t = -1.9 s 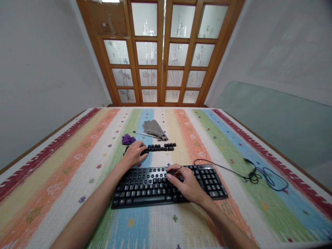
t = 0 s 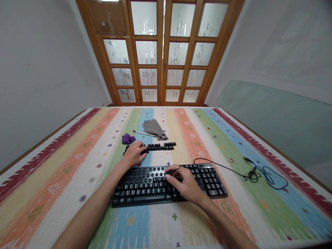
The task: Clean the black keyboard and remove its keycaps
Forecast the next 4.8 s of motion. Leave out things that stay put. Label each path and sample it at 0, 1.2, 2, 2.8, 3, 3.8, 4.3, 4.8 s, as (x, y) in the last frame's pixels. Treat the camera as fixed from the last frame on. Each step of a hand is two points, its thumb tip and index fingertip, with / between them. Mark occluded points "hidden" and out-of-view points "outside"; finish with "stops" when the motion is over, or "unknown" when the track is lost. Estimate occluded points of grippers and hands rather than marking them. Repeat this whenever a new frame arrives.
slim brown prying tool: (176, 171) (178, 172) (177, 173) (168, 170) (163, 170) (157, 157) (160, 162) (166, 161)
left hand: (146, 153)/(147, 151) (141, 153)/(141, 150) (143, 175)/(144, 171) (154, 192)/(155, 177) (154, 192)/(155, 177) (154, 192)/(154, 177) (156, 186)/(156, 170) (155, 182)/(155, 178)
right hand: (166, 176)/(165, 174) (168, 176)/(166, 174) (169, 178)/(167, 176) (160, 176)/(159, 175) (156, 178)/(155, 177) (153, 164)/(154, 168) (155, 169)/(154, 171) (159, 169)/(159, 172)

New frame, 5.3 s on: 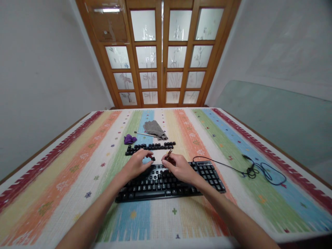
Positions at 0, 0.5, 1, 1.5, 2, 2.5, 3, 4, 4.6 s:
slim brown prying tool: (169, 155) (171, 156) (171, 157) (171, 159) (171, 160) (171, 160) (171, 159) (169, 160) (169, 162)
black keycap: (153, 159) (152, 153) stops
left hand: (152, 161)/(154, 158) (151, 154)/(152, 154) (151, 153)/(152, 152) (151, 153)/(153, 153) (150, 152)/(153, 153) (149, 152)/(153, 148) (132, 155)/(127, 145) (130, 155)/(126, 155) (146, 154)/(141, 145)

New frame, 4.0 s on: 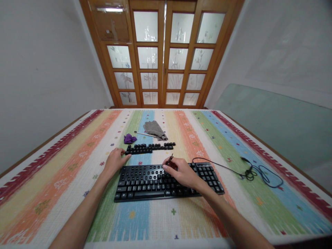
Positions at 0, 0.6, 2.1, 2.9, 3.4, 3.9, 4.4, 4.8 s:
slim brown prying tool: (170, 160) (169, 162) (171, 163) (165, 168) (161, 157) (166, 156) (173, 157) (175, 156)
left hand: (130, 155)/(125, 155) (146, 154)/(141, 145) (149, 154)/(147, 148) (155, 186)/(156, 177) (155, 187)/(156, 179) (160, 180)/(160, 165) (165, 176)/(163, 169) (162, 173)/(161, 168)
right hand: (163, 166)/(163, 169) (163, 168)/(163, 171) (165, 169)/(164, 171) (159, 175)/(159, 174) (157, 164)/(158, 167) (161, 161)/(161, 165) (167, 163)/(166, 166) (168, 162)/(168, 164)

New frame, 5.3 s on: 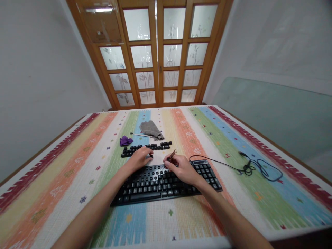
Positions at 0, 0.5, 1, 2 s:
slim brown prying tool: (171, 156) (171, 157) (171, 158) (170, 163)
left hand: (151, 158)/(152, 157) (151, 155)/(152, 155) (151, 153)/(152, 154) (150, 153)/(151, 148)
right hand: (164, 163)/(164, 165) (165, 163)/(164, 165) (164, 165)/(163, 166) (164, 170)/(164, 172)

